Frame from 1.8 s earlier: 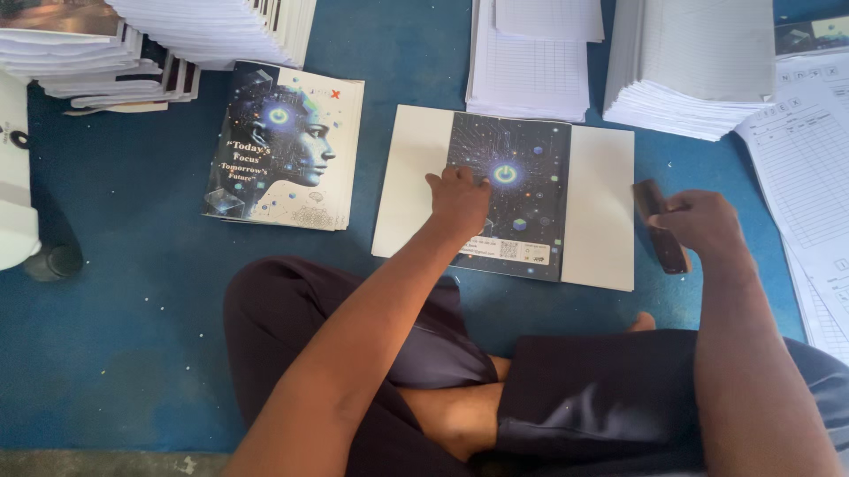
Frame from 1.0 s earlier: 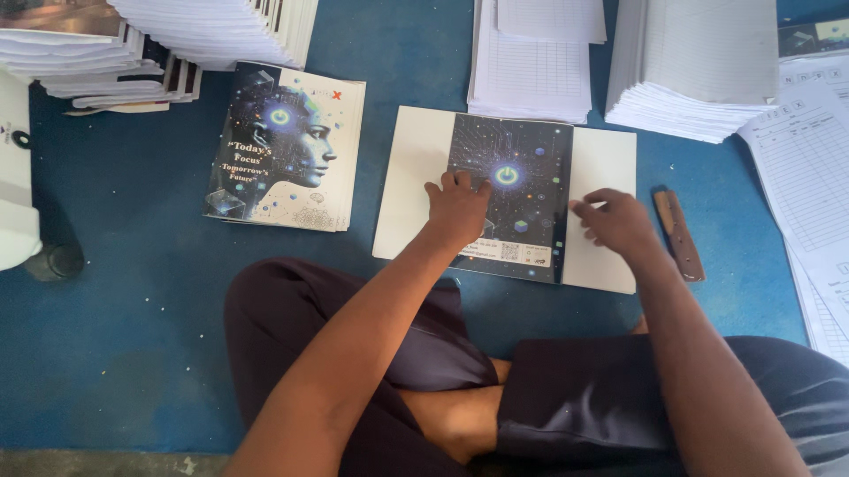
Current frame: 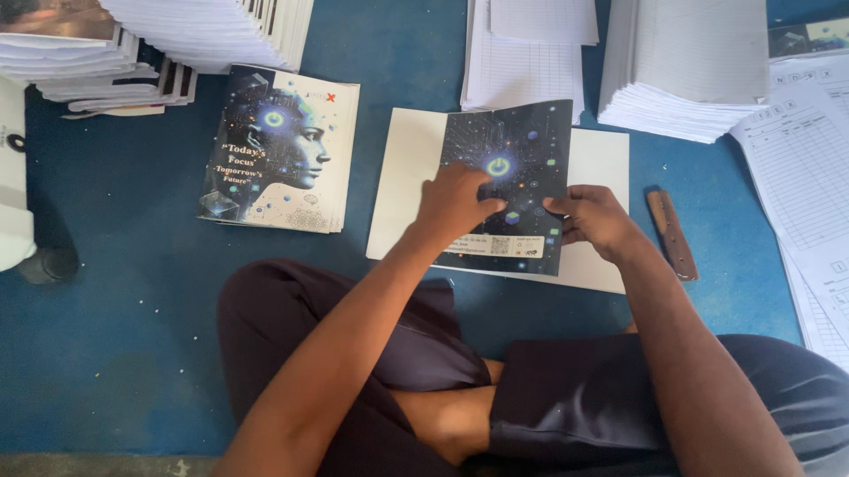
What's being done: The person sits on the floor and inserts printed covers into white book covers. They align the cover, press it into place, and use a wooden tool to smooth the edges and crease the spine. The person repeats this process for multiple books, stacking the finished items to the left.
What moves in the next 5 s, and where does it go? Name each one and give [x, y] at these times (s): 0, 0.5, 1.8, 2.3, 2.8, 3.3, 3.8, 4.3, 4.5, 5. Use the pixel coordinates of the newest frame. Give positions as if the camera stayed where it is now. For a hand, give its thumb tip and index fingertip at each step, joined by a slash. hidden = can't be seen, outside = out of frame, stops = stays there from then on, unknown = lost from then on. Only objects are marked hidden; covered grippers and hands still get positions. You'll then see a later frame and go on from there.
dark blue printed book cover: [501, 189] [488, 174] [300, 133] [274, 151] stops
dark blue printed book cover: [405, 183] [405, 183] [405, 183] [405, 183] [405, 183] [496, 203] [503, 196] [504, 188] [510, 183] [539, 197]
left hand: [502, 207]/[488, 178] [562, 216]/[517, 163] [253, 145]/[261, 106] [211, 158]/[222, 142] [240, 188]/[224, 160] [306, 146]/[300, 133] [388, 184]/[370, 170] [376, 172]/[362, 183] [374, 180]/[377, 174] [411, 195]/[409, 185]
right hand: [548, 200]/[545, 205] [570, 155]/[539, 195] [538, 201]/[537, 225] [534, 212]/[544, 225] [586, 229]/[623, 222] [593, 224]/[637, 217] [606, 211]/[622, 210] [624, 190]/[626, 188] [633, 187]/[635, 186] [646, 176]/[653, 176]

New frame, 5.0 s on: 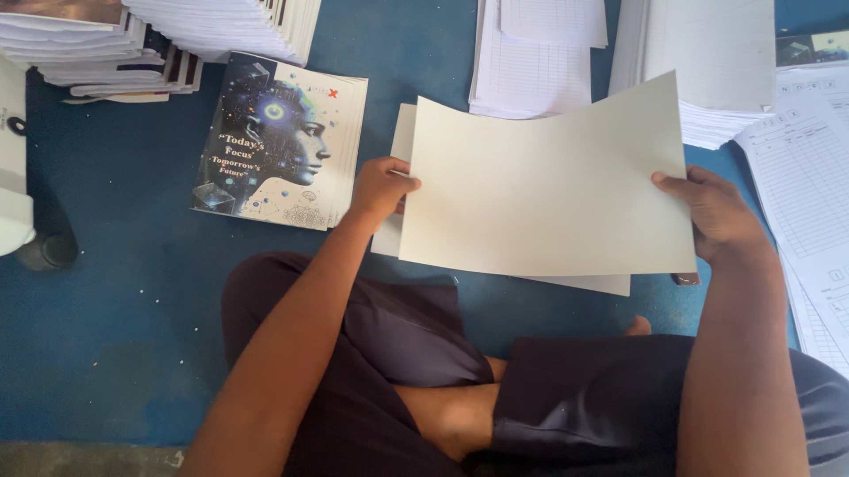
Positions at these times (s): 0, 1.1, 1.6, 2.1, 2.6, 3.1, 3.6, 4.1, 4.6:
dark blue printed book cover: [547, 189] [520, 181] [505, 179] [505, 192] stops
left hand: [417, 183]/[415, 174] [438, 191]/[437, 175] [439, 189]/[442, 176] [453, 188]/[444, 190] [453, 199]/[442, 184] [452, 196]/[442, 185] [450, 194]/[443, 185] [448, 199]/[454, 189] [448, 200]/[455, 189]
right hand: [656, 171]/[660, 171] [553, 196]/[552, 170] [535, 207]/[541, 169] [528, 211]/[542, 172] [525, 209]/[541, 174] [523, 208]/[540, 175] [522, 210]/[538, 176] stops

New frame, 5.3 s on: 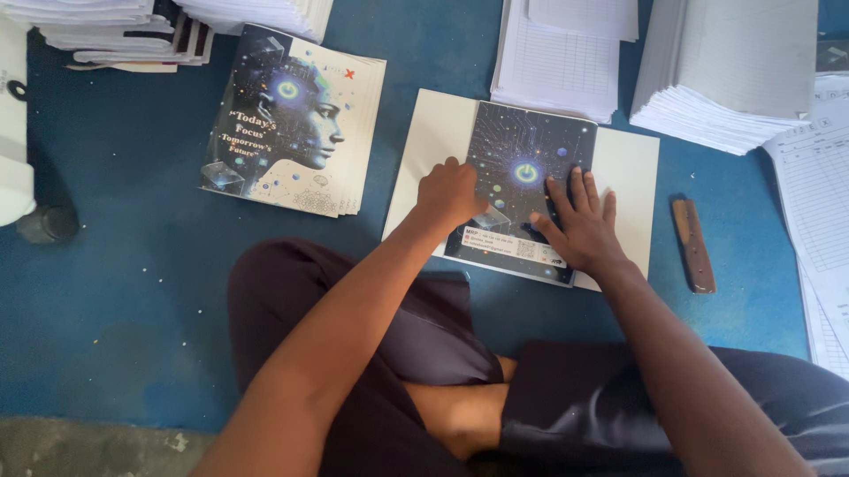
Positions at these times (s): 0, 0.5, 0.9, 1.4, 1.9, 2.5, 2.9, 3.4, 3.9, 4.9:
wooden creasing tool: [694, 245] [691, 239] [690, 235] [662, 205] [573, 224] [582, 211] [590, 178] [597, 149] [605, 140] [571, 238]
left hand: [480, 209]/[467, 187] [483, 219]/[473, 194] [484, 217]/[477, 194] [481, 215]/[481, 197] [494, 200]/[505, 191] [493, 243]/[506, 188] stops
right hand: [535, 216]/[552, 180] [647, 207]/[657, 187] [686, 245]/[699, 238] [655, 216]/[662, 200] [573, 235]/[564, 202] [582, 225]/[574, 194] [589, 194]/[588, 161] [597, 163]/[604, 135] [602, 156]/[614, 128] [579, 243]/[567, 224]

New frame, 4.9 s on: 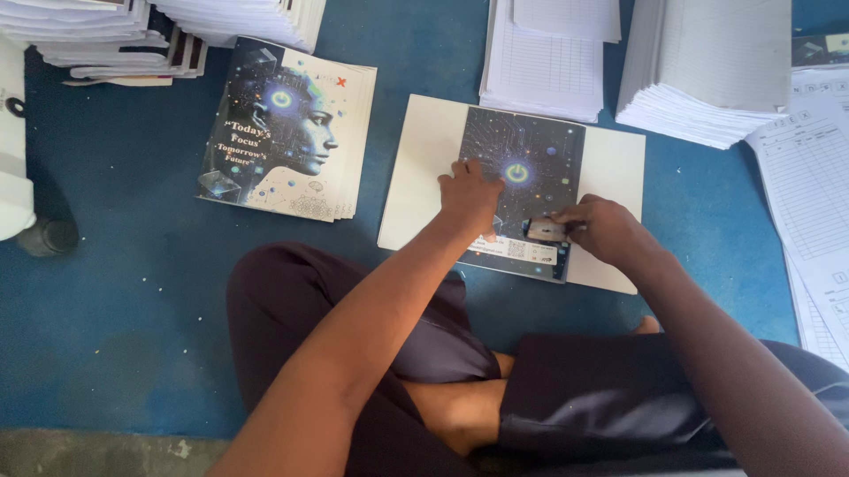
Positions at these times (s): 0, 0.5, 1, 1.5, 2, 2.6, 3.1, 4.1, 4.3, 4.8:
wooden creasing tool: [560, 232] [557, 272] [575, 272] [670, 225] [676, 223] [689, 220] stops
dark blue printed book cover: [516, 193] [516, 193] [518, 193] [516, 191] [518, 190] [517, 188] [505, 176] [408, 119] [357, 120] [303, 130]
brown and gold printed book cover: [422, 159] [422, 159] [422, 159] [422, 159] [422, 159] [422, 159] [422, 159] [422, 159] [422, 159] [514, 193]
left hand: [489, 241]/[500, 186] [488, 242]/[500, 185] [490, 243]/[503, 182] [488, 242]/[495, 180] [490, 242]/[493, 180] [485, 238]/[487, 183] [564, 237]/[536, 173] [365, 147]/[358, 94] [302, 136]/[304, 83] [238, 146]/[253, 130]
right hand: [569, 239]/[557, 221] [560, 272]/[549, 256] [570, 281]/[566, 266] [666, 227]/[679, 208] [629, 197]/[645, 187] [571, 202]/[572, 205] [561, 184]/[565, 183] [581, 205]/[590, 210] [591, 205]/[615, 207] [602, 224]/[668, 193]

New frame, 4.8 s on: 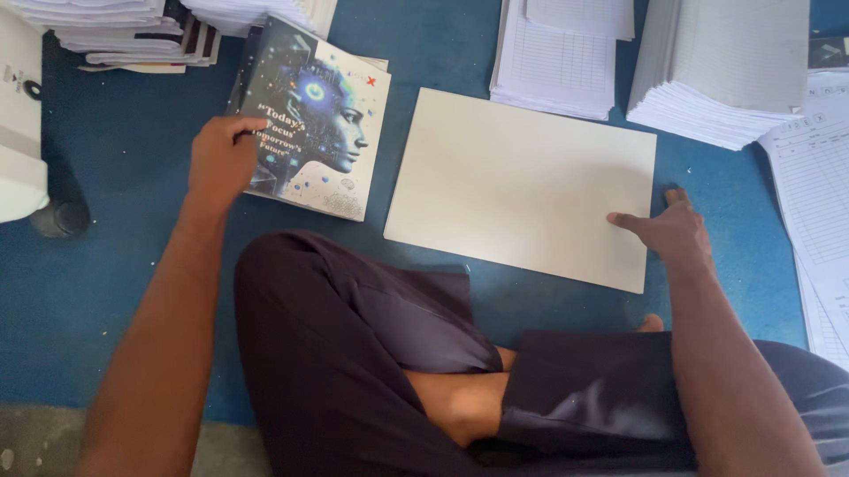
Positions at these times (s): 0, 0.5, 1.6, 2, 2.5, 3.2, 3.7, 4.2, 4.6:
brown and gold printed book cover: [521, 187] [526, 186] [534, 167] [546, 179] [524, 178] [556, 168] [547, 159] [537, 167] [533, 167]
left hand: [247, 133]/[262, 118] [259, 148]/[251, 129] [400, 152]/[388, 154] [409, 166]/[407, 166] [435, 174]/[427, 173] [470, 185]/[461, 169] [467, 183]/[466, 167] [465, 162]/[472, 170] [486, 175]/[476, 181]
right hand: [610, 223]/[679, 193] [620, 221]/[671, 208] [661, 179]/[657, 183] [681, 158]/[665, 169] [603, 171]/[594, 141] [571, 187]/[599, 130] [544, 190]/[590, 126] [518, 201]/[563, 138] [513, 198]/[557, 139]

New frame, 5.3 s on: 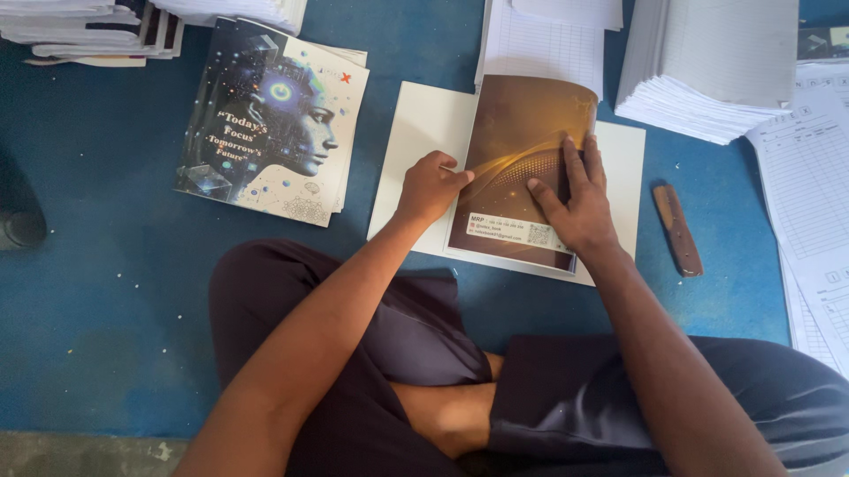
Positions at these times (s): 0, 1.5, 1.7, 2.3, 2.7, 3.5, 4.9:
wooden creasing tool: [678, 231] [678, 231] [678, 231] [678, 231] [678, 231] [678, 231] [659, 193]
left hand: [470, 175]/[454, 167] [453, 174]/[449, 159] [453, 176]/[450, 161] [462, 180]/[472, 171] [459, 179]/[459, 169] [466, 192]/[470, 188] [488, 223]/[504, 182]
right hand: [532, 184]/[570, 136] [519, 197]/[560, 152] [520, 198]/[561, 154] [518, 198]/[558, 155] [519, 198]/[557, 156] [517, 198]/[554, 158] [651, 203]/[660, 187]

